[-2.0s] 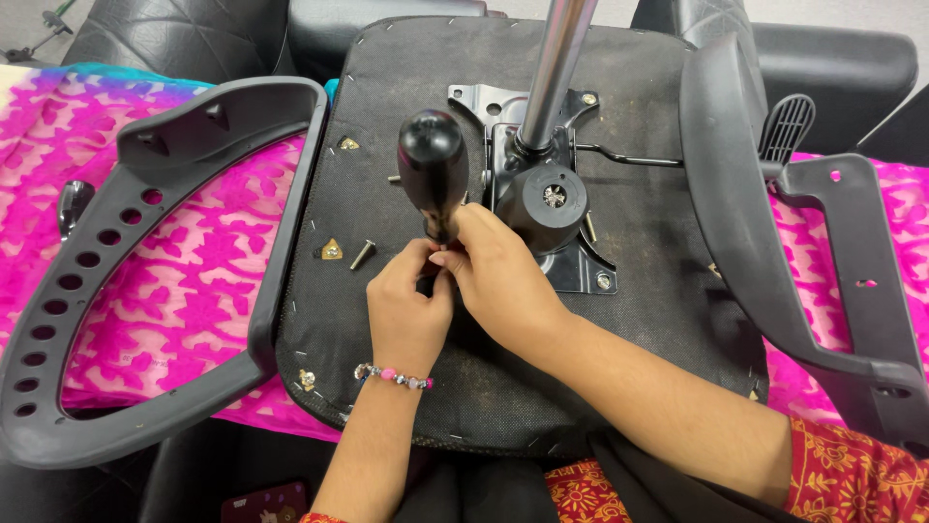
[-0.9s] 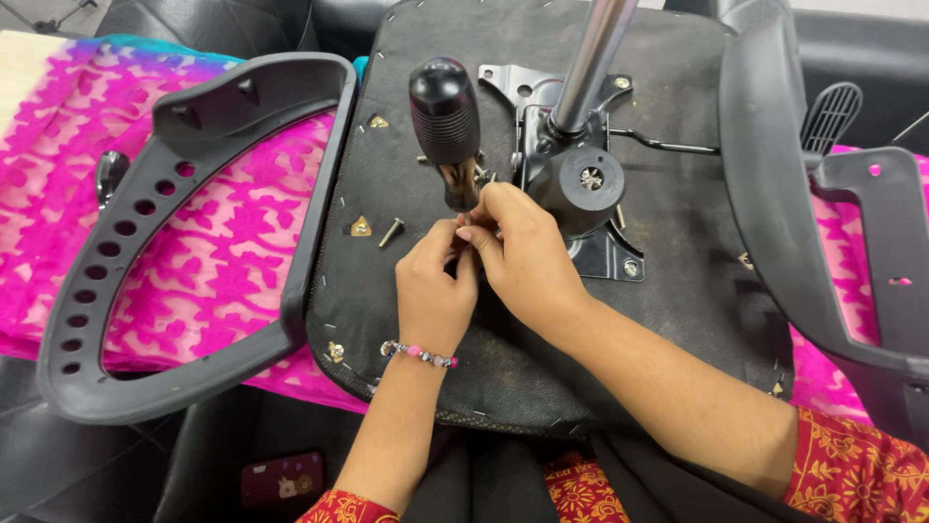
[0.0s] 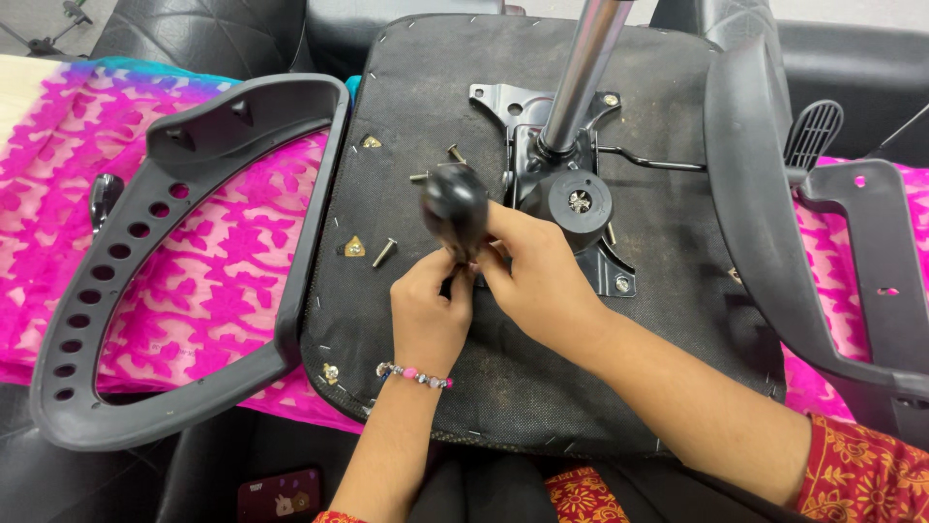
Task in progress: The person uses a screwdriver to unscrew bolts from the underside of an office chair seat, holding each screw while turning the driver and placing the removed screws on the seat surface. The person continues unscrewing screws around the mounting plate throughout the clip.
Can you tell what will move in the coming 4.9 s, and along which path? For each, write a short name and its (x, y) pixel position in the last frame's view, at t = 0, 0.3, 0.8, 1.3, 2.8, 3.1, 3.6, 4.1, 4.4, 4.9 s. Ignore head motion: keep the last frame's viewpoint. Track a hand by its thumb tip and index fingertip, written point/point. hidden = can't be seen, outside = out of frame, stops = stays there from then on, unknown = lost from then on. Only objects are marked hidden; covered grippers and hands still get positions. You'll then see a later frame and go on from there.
black-handled screwdriver: (457, 221) (424, 178) (460, 183) (469, 168) (439, 197) (451, 215) (450, 198) (463, 183) (450, 183) (443, 203)
right hand: (476, 252)/(464, 232) (459, 254)/(463, 219) (458, 242)/(476, 235) (470, 239)/(466, 222) (464, 255)/(458, 229) (462, 253)/(460, 224) (467, 252)/(460, 225) (461, 246)/(451, 202) (461, 245)/(461, 216) (455, 253)/(457, 225)

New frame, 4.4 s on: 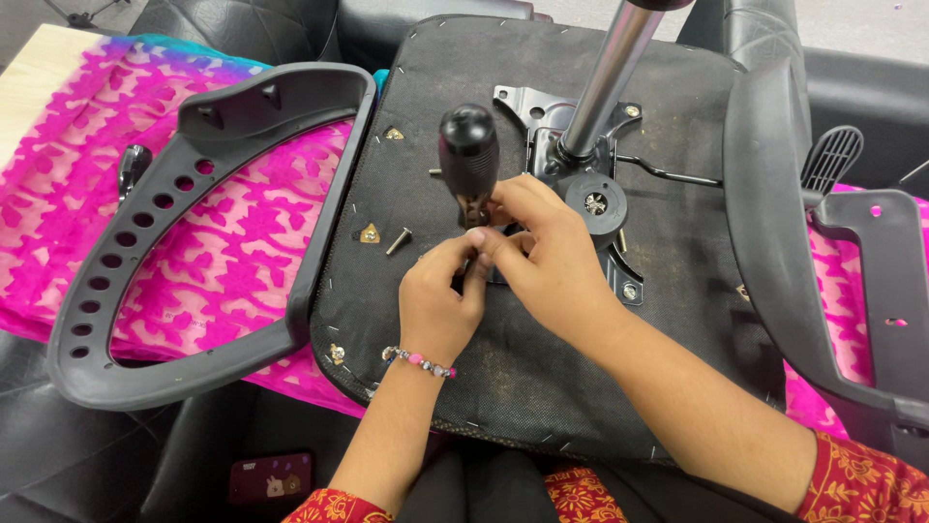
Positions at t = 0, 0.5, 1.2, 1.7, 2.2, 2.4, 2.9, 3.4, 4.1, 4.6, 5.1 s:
black-handled screwdriver: (470, 177) (462, 195) (499, 197) (529, 223) (483, 197) (482, 225) (514, 192) (583, 275) (578, 354) (583, 363) (583, 360)
left hand: (482, 258)/(479, 242) (475, 258)/(477, 251) (488, 262)/(477, 247) (489, 264)/(480, 242) (495, 262)/(481, 244) (487, 262)/(475, 230) (489, 265)/(473, 252) (489, 265)/(472, 254) (490, 259)/(475, 257) (494, 261)/(477, 269) (484, 268)/(477, 273)
right hand: (476, 237)/(478, 210) (470, 244)/(474, 218) (474, 246)/(460, 216) (475, 249)/(494, 229) (468, 241)/(455, 219) (458, 259)/(473, 222) (457, 234)/(469, 213) (508, 274)/(517, 242) (519, 342)/(522, 295) (528, 345)/(536, 304) (529, 340)/(541, 300)

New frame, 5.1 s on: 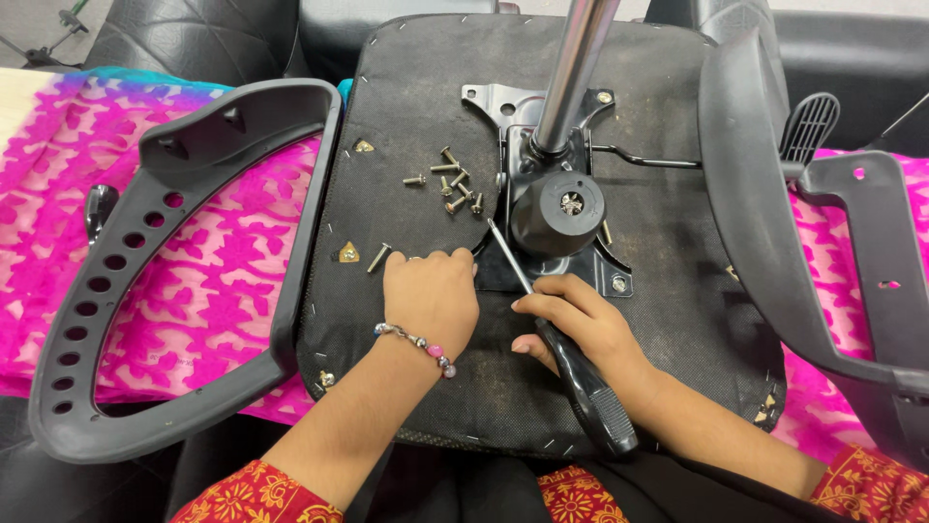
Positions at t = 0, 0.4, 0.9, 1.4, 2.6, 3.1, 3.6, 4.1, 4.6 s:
black-handled screwdriver: (569, 363) (574, 363) (570, 360) (564, 354) (475, 227) (463, 205) (465, 184) (473, 179) (444, 190)
left hand: (464, 276)/(458, 280) (479, 282)/(457, 275) (473, 274)/(459, 277) (472, 273)/(462, 260) (464, 276)/(457, 250) stops
right hand: (513, 348)/(520, 306) (516, 343)/(525, 301) (516, 343)/(534, 293) (501, 338)/(513, 290) (426, 262)/(448, 253) (417, 247)/(450, 236) (423, 223)/(438, 224) (430, 218)/(443, 222) (426, 237)/(426, 220)

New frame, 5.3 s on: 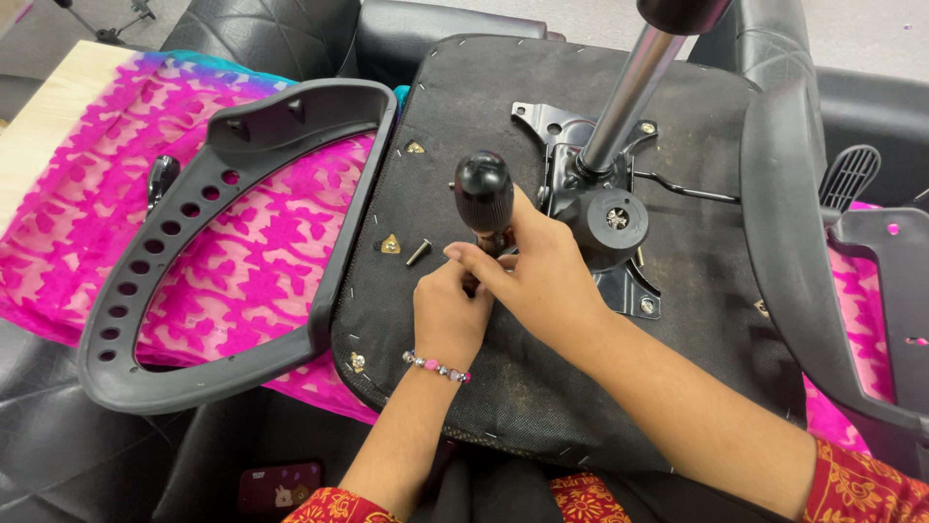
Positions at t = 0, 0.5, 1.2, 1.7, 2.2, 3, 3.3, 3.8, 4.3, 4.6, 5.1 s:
black-handled screwdriver: (486, 211) (476, 200) (479, 196) (474, 190) (486, 207) (484, 198) (485, 211) (487, 217) (488, 197) (479, 212) (474, 217)
right hand: (457, 251)/(480, 214) (468, 249)/(500, 222) (475, 248)/(500, 220) (485, 234)/(470, 204) (469, 244)/(482, 200) (463, 242)/(487, 204) (469, 252)/(460, 211) (487, 259)/(475, 235) (476, 244)/(491, 221) (468, 252)/(477, 221) (424, 261)/(471, 272)

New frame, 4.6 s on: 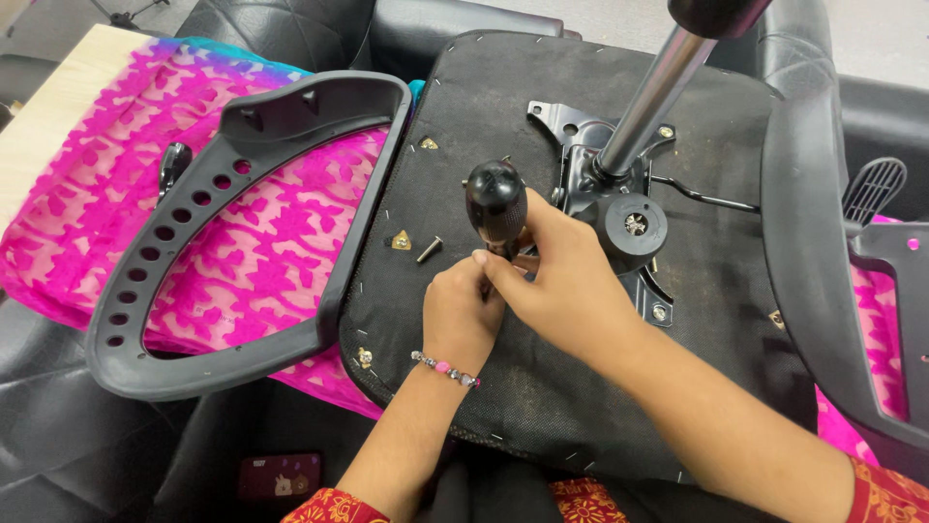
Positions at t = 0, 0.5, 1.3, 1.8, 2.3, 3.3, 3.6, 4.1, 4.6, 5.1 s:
black-handled screwdriver: (498, 216) (493, 221) (497, 225) (490, 236) (489, 245) (504, 222) (547, 272) (632, 360) (859, 404) (801, 455)
left hand: (504, 273)/(506, 269) (504, 277)/(495, 270) (510, 276)/(497, 273) (508, 283)/(507, 283) (504, 281)/(503, 284) (502, 281)/(494, 284) (504, 277)/(505, 273) (515, 293)/(513, 272) (550, 334)/(549, 294) (584, 354)/(556, 291)
right hand: (485, 257)/(495, 226) (440, 265)/(487, 277) (441, 219)/(481, 261) (431, 257)/(455, 240) (455, 305)/(473, 283) (449, 208)/(479, 221) (487, 275)/(505, 250) (561, 350)/(548, 327) (850, 362)/(732, 353) (749, 398)/(759, 375)

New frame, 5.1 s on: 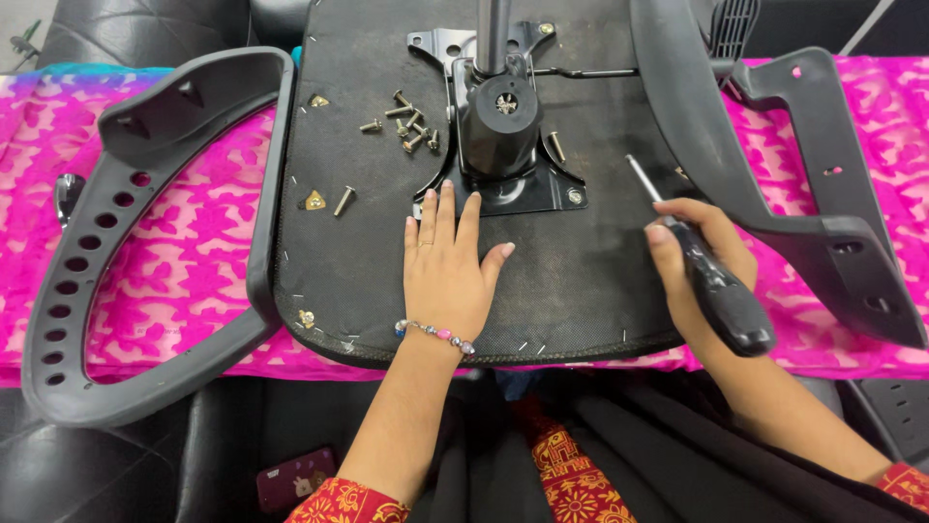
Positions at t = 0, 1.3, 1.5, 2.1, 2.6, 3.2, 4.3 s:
black-handled screwdriver: (704, 264) (620, 246) (616, 248) (673, 242) (661, 209) (666, 143) (665, 92)
black plastic chair armrest: (714, 138) (714, 138) (714, 138) (714, 138) (714, 138) (714, 138) (706, 164)
left hand: (508, 244)/(469, 194) (587, 243)/(566, 181) (598, 238)/(568, 175) (580, 211)/(570, 182) (576, 204)/(573, 196) (581, 195)/(579, 184) (618, 154)/(611, 170)
right hand: (651, 231)/(657, 209) (593, 237)/(609, 204) (598, 240)/(605, 205) (599, 236)/(614, 181) (590, 186)/(607, 193) (599, 140)/(613, 169) (744, 249)/(790, 176)

